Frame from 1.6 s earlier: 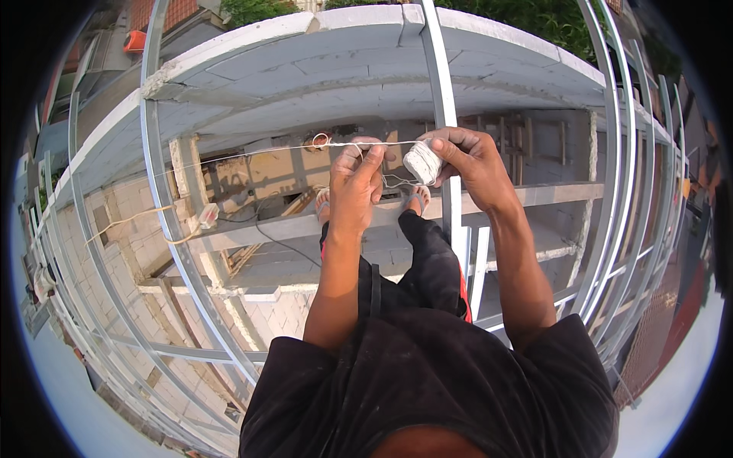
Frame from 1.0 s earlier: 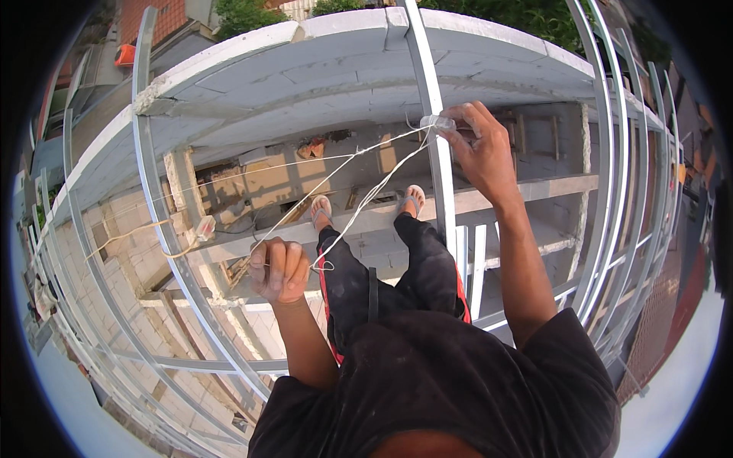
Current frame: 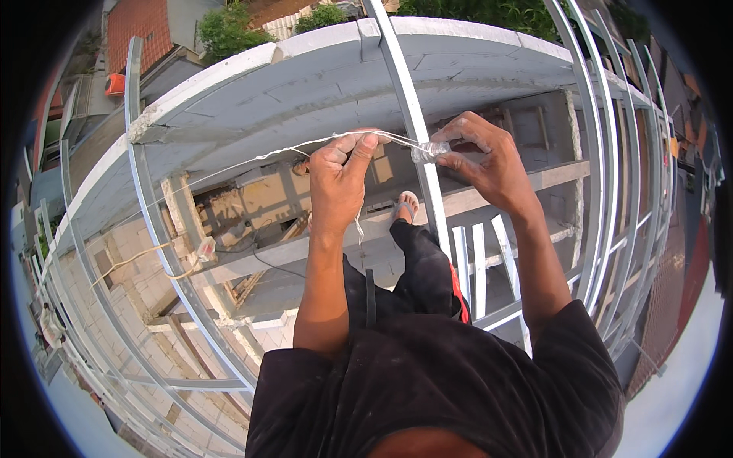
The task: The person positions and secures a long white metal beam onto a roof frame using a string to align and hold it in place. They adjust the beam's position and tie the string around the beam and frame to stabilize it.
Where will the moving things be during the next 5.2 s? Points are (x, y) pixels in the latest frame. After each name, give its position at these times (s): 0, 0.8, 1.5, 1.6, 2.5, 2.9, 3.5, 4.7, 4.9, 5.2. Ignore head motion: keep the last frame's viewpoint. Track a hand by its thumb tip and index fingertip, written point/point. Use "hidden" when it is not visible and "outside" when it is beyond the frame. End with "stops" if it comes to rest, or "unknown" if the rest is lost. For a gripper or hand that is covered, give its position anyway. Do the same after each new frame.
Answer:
small gray stone used as a string spool: (431, 151) (416, 121) (428, 113) (424, 137) (458, 122) (443, 132) (463, 128) (454, 139) (487, 126) (516, 116)
thin white string: (332, 139) (318, 144) (325, 129) (329, 141) (349, 125) (340, 135) (366, 119) (344, 126) (375, 113) (367, 108)
left hand: (370, 134)/(380, 141) (311, 209)/(301, 202) (389, 182)/(400, 185) (342, 168)/(354, 175) (320, 200)/(315, 197) (447, 157)/(432, 142) (359, 182)/(333, 146) (466, 155)/(456, 109) (378, 150)/(387, 146) (286, 215)/(273, 213)
right hand: (441, 159)/(441, 137) (427, 129)/(428, 109) (433, 120)/(437, 105) (435, 135)/(436, 118) (477, 115)/(469, 105) (463, 124)/(456, 112) (481, 122)/(474, 111) (477, 123)/(467, 114) (507, 115)/(498, 106) (537, 110)/(527, 101)

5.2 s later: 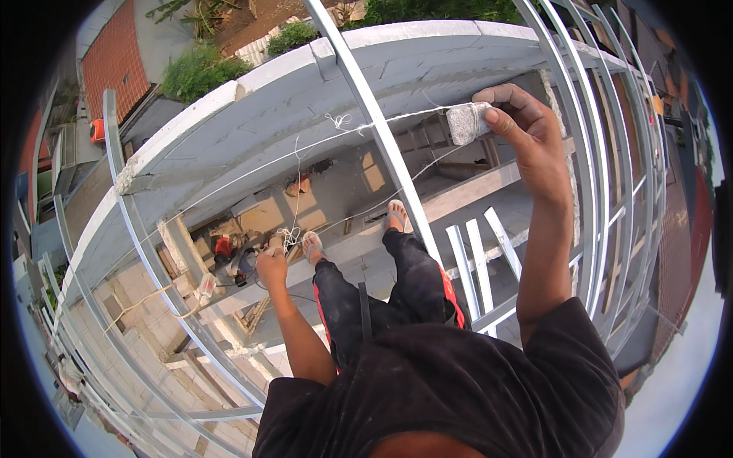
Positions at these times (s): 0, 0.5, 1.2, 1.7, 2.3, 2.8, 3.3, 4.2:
small gray stone used as a string spool: (467, 123) (431, 137) (439, 128) (473, 129) hidden hidden hidden hidden
thin white string: (332, 135) (338, 151) (347, 158) (340, 220) (364, 168) (336, 184) (358, 164) hidden
left hand: (278, 243)/(266, 242) (432, 174)/(421, 179) (385, 237)/(377, 247) (400, 254)/(395, 270) (360, 170)/(372, 170) (345, 180)/(353, 190) (407, 149)/(375, 155) (391, 152)/(372, 155)
right hand: (486, 113)/(478, 103) (445, 126)/(440, 118) (451, 130)/(449, 115) (495, 104)/(467, 106) (483, 201)/(480, 207) (415, 217)/(432, 206) (411, 222)/(422, 210) (414, 235)/(424, 231)

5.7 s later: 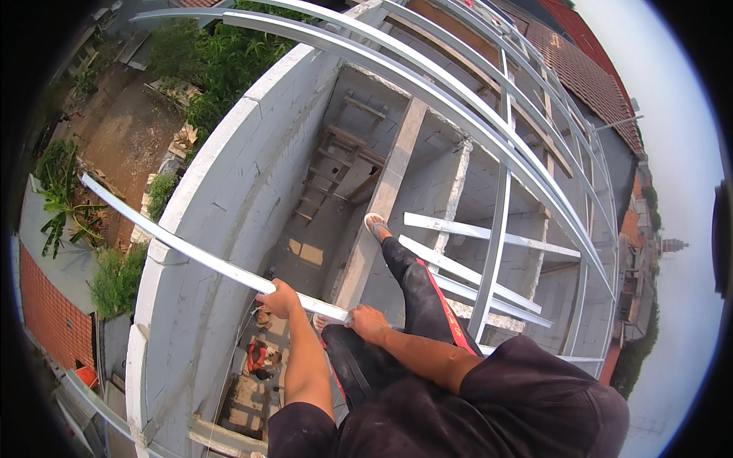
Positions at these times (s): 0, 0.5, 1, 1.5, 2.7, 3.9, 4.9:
thin white string: hidden (357, 273) hidden hidden hidden hidden (426, 67)
left hand: (273, 282)/(263, 294) (269, 293)/(255, 309) (266, 302)/(256, 316) (266, 310)/(259, 328) (263, 308)/(256, 327) (274, 296)/(271, 319) (444, 47)/(449, 55)
right hand: (349, 325)/(353, 318) (389, 214)/(388, 210) (415, 94)/(426, 81) (407, 102)/(415, 84) (409, 108)/(416, 84) (410, 112)/(414, 87) (417, 95)/(413, 93)

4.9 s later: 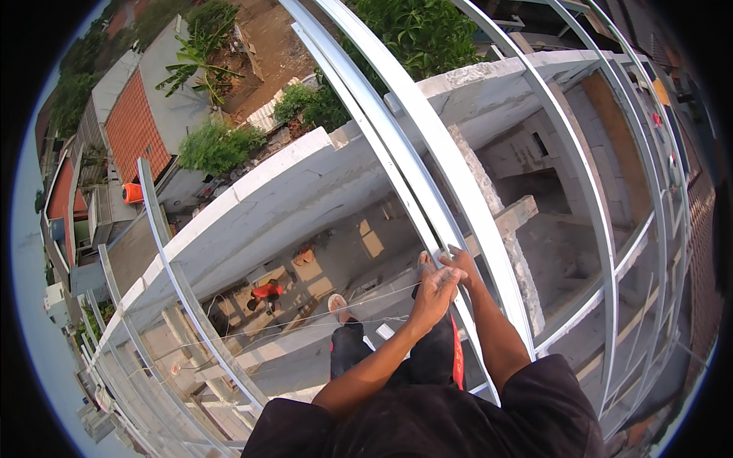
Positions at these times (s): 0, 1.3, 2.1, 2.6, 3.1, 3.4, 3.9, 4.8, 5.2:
thin white string: (372, 300) hidden hidden (368, 255) (374, 248) (373, 248) (372, 251) (378, 230) (380, 230)
long white metal beam: (467, 195) (493, 289) (476, 235) (469, 222) (473, 224) (468, 215) (459, 221) (447, 234) (450, 232)
left hand: (457, 271)/(465, 277) (437, 199)/(425, 207) (463, 200)/(451, 214) (464, 202)/(453, 216) (466, 203)/(455, 217) (465, 201)/(454, 217) (458, 208)/(448, 229) (444, 216)/(424, 231) (448, 215)/(430, 234)
right hand: (438, 261)/(448, 246) (477, 254)/(488, 245) (487, 262)/(497, 252) (481, 266)/(496, 252) (484, 266)/(499, 253) (485, 265)/(499, 252) (475, 275)/(491, 260) (464, 284)/(481, 265) (467, 282)/(481, 263)

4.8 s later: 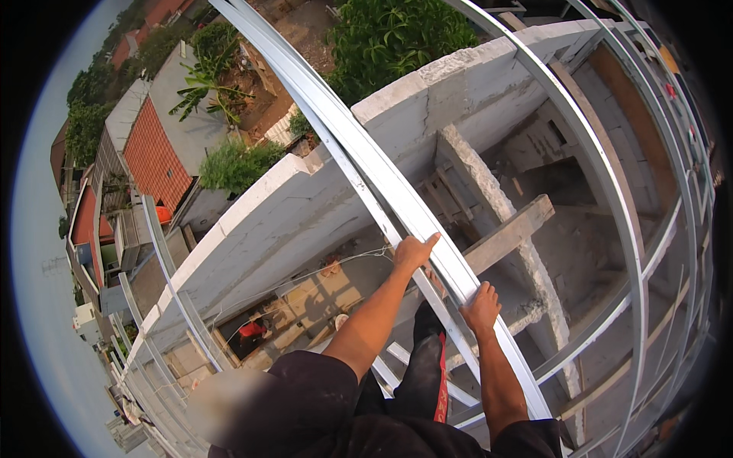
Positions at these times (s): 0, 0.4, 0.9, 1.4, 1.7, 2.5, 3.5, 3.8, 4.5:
thin white string: (366, 254) (368, 255) (364, 286) (333, 347) (274, 344) (295, 405) (375, 279) (369, 289) (387, 261)
left hand: (438, 234)/(420, 251) (441, 234)/(425, 254) (450, 284)/(438, 302) (467, 406)/(461, 394) (381, 358)/(381, 356) (249, 332)/(263, 358) (423, 232)/(425, 267) (392, 231)/(400, 253) (411, 220)/(411, 235)
right hand: (465, 309)/(484, 288) (468, 306)/(485, 285) (465, 292)/(494, 269) (418, 317)/(417, 321) (572, 275)/(559, 257) (687, 234)/(682, 229) (513, 254)/(525, 232) (440, 281)/(475, 268) (433, 281)/(466, 264)

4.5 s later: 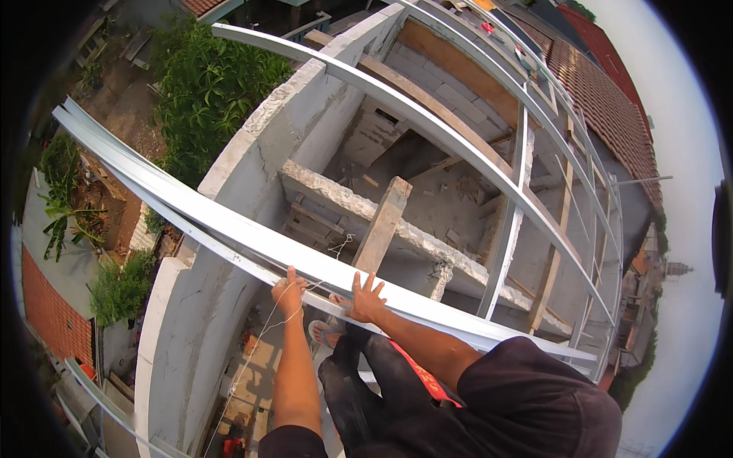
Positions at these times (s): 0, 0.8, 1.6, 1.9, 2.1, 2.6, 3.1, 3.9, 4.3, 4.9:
thin white string: (292, 311) (280, 316) (287, 322) (282, 325) (276, 327) (266, 315) (268, 320) (268, 331) (272, 328) (294, 308)
left hand: (290, 266)/(298, 279) (295, 264)/(300, 278) (295, 269)/(300, 281) (293, 274)/(297, 289) (293, 275)/(291, 290) (286, 285)/(287, 303) (285, 286)/(291, 306) (293, 293)/(297, 309) (298, 291)/(305, 311) (299, 289)/(307, 308)
right hand: (339, 305)/(357, 275) (360, 317)/(359, 270) (350, 321)/(362, 275) (398, 187)/(405, 166) (429, 137)/(442, 117) (420, 145)/(432, 125) (423, 147)/(434, 129) (417, 136)/(424, 116) (388, 122)/(400, 102) (393, 124)/(403, 101)

